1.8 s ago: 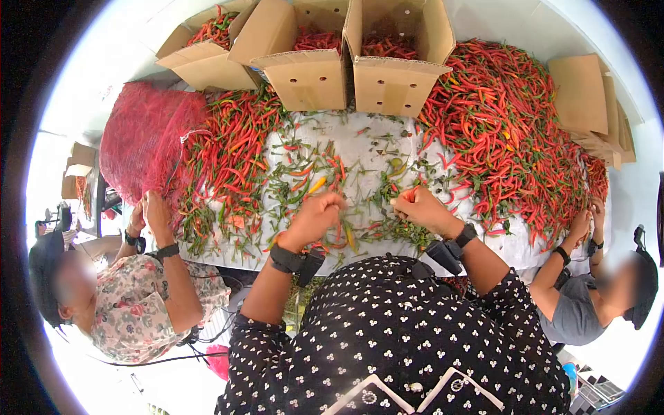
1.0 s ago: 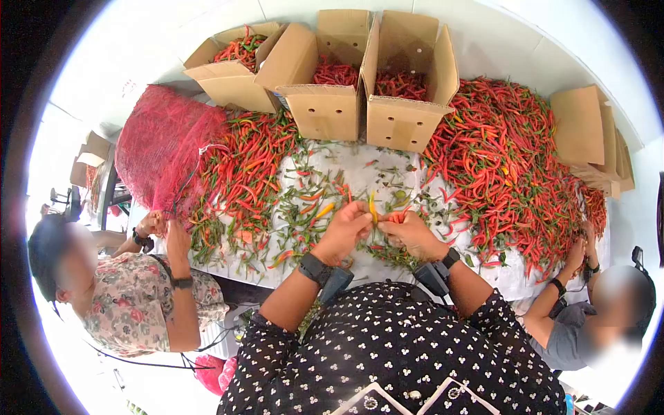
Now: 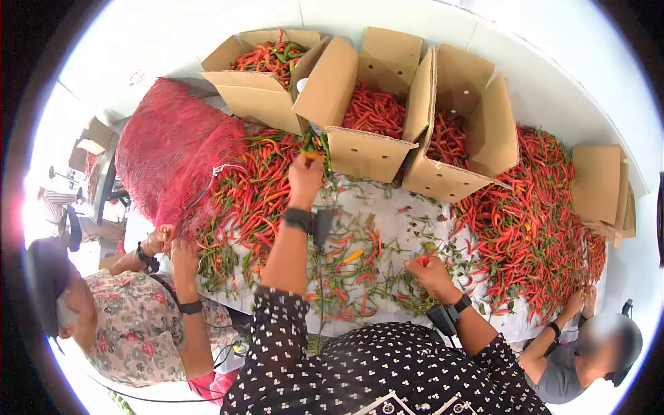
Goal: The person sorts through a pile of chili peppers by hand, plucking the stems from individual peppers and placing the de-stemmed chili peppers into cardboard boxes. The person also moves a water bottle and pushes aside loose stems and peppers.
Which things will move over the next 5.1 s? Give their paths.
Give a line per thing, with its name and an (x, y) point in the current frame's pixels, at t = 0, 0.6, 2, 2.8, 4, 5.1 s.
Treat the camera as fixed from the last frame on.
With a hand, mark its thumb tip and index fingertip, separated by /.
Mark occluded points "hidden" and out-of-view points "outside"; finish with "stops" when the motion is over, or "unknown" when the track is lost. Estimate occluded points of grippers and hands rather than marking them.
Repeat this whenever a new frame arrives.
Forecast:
handful of red chili peppers: (422, 260) (421, 271) (443, 258) (429, 276) (432, 97) hidden
left hand: (317, 157)/(319, 156) (384, 251)/(371, 246) (392, 276)/(384, 276) (381, 272)/(377, 264) (339, 242)/(336, 238) (367, 253)/(366, 248)
right hand: (408, 263)/(412, 273) (410, 279)/(412, 281) (441, 259)/(436, 261) (423, 264)/(421, 266) (414, 97)/(417, 91) (386, 273)/(385, 269)

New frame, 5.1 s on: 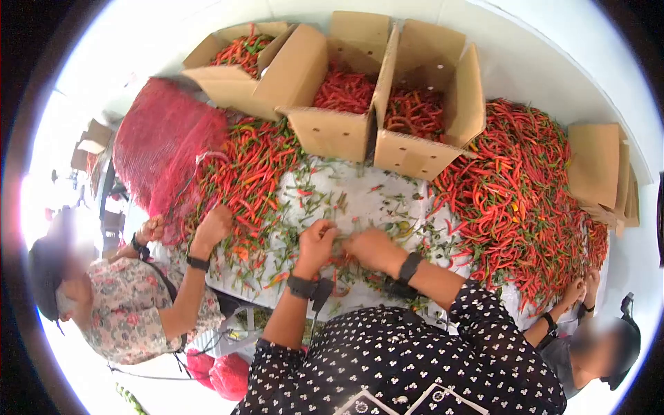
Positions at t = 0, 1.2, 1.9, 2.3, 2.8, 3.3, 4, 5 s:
yellow-orange chili pepper: hidden hidden (354, 235) (358, 256) (374, 263) (318, 99) hidden hidden
left hand: (334, 231)/(334, 227) (326, 219)/(332, 230) (352, 248)/(350, 246) (349, 254)/(349, 257) (337, 276)/(328, 278) (316, 256)/(322, 257) (283, 244)/(288, 248) (343, 266)/(342, 261)
right hand: (356, 252)/(355, 248) (431, 85)/(438, 60) (358, 243)/(358, 237) (363, 262)/(360, 254) (371, 262)/(368, 258) (330, 189)/(333, 181) (361, 254)/(370, 252) (357, 267)/(352, 266)

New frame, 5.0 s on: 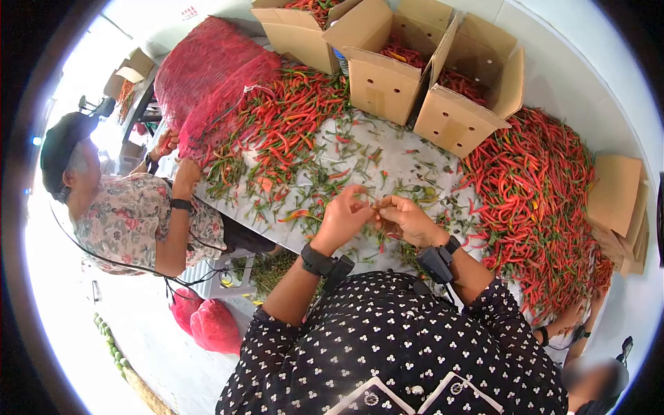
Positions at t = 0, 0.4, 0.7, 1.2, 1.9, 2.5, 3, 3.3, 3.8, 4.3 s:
orange chili pepper: (297, 215) (297, 215) (297, 215) (320, 214) (358, 212) (390, 205) (475, 53) hidden hidden hidden
small bunch of red chili peppers: hidden hidden hidden hidden hidden hidden hidden (341, 203) (374, 193) (376, 202)
left hand: (369, 207)/(368, 204) (379, 211)/(381, 214) (380, 206)/(379, 204) (299, 214)/(300, 207) (350, 196)/(348, 203) (321, 233)/(316, 230) (323, 247)/(322, 239) (342, 216)/(340, 213) (368, 207)/(369, 208) (366, 208)/(363, 209)
right hand: (382, 212)/(377, 211) (383, 199)/(379, 193) (388, 188)/(384, 184) (375, 200)/(373, 197) (361, 220)/(355, 219) (391, 201)/(376, 197) (476, 57)/(474, 44) (380, 174)/(375, 169) (374, 200)/(366, 201) (371, 205)/(372, 200)

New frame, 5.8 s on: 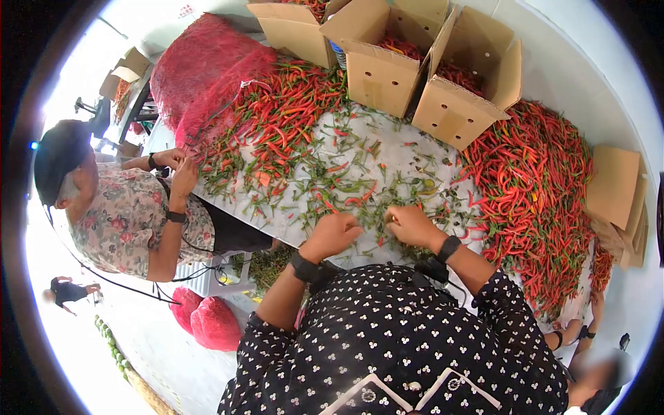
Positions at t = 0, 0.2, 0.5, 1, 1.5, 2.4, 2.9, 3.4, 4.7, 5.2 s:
small bunch of red chili peppers: hidden (393, 197) (395, 203) (406, 206) (399, 198) (394, 212) (393, 201) (397, 186) (405, 212) (394, 189)
green chili pepper: hidden hidden hidden hidden hidden hidden (365, 183) (386, 179) (375, 199) hidden
left hand: (359, 229)/(353, 228) (376, 220)/(372, 218) (380, 212)/(370, 215) (371, 198)/(362, 196) (350, 203)/(348, 201) (377, 209)/(374, 204) (349, 195)/(349, 191) (359, 194)/(361, 194) (373, 206)/(375, 197) (345, 168)/(340, 166)
right hand: (389, 224)/(387, 217) (383, 204)/(383, 205) (386, 203)/(389, 199) (406, 189)/(401, 196) (401, 188)/(399, 194) (388, 199)/(385, 202) (390, 190)/(389, 193) (390, 187)/(389, 189) (388, 194)/(398, 204) (384, 185)/(382, 191)

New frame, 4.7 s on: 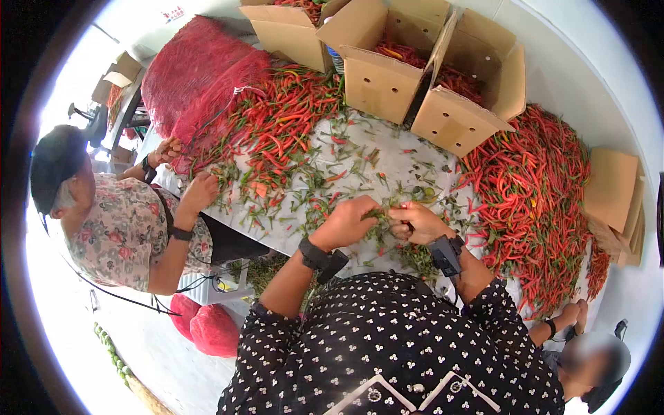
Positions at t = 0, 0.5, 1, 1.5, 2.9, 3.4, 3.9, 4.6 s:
small bunch of red chili peppers: (407, 225) (395, 201) (382, 174) (410, 184) (399, 202) (418, 43) (384, 193) (427, 207)
left hand: (374, 220)/(376, 210) (344, 178)/(339, 176) (348, 146)/(350, 146) (321, 65)/(328, 69) (332, 226)/(328, 227) (318, 213)/(317, 207) (354, 202)/(358, 195) (327, 89)/(320, 76)
right hand: (389, 207)/(399, 217) (385, 197)/(383, 203) (381, 171)/(378, 175) (407, 185)/(405, 184) (386, 208)/(387, 209) (385, 41)/(382, 47) (362, 206)/(364, 210) (442, 187)/(418, 188)

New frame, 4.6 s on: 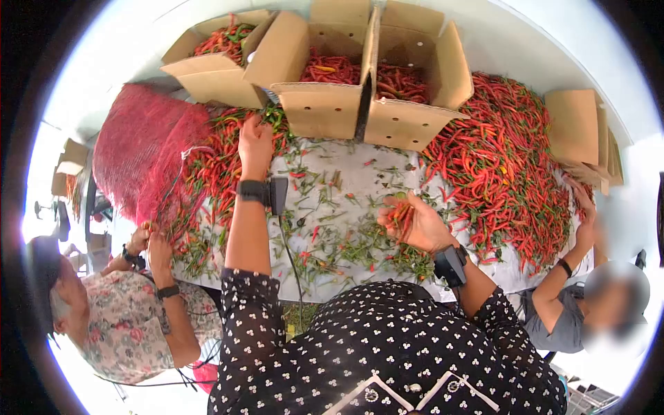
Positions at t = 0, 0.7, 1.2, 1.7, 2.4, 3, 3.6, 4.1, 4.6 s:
small bunch of red chili peppers: (400, 216) (389, 202) (393, 207) hidden hidden hidden hidden hidden hidden
left hand: (270, 129)/(261, 118) (382, 216)/(379, 208) (378, 209)/(385, 209) (345, 203)/(346, 200) (408, 233)/(405, 227) (422, 251)/(422, 236) (395, 212)/(393, 207) (410, 235)/(406, 232) (414, 235)/(413, 231)
right hand: (409, 192)/(387, 200) (391, 196)/(374, 200) (408, 191)/(393, 197) (441, 148)/(421, 171) (424, 260)/(424, 251) (432, 241)/(427, 242) (409, 265)/(400, 264) (416, 226)/(411, 228) (422, 237)/(420, 243)

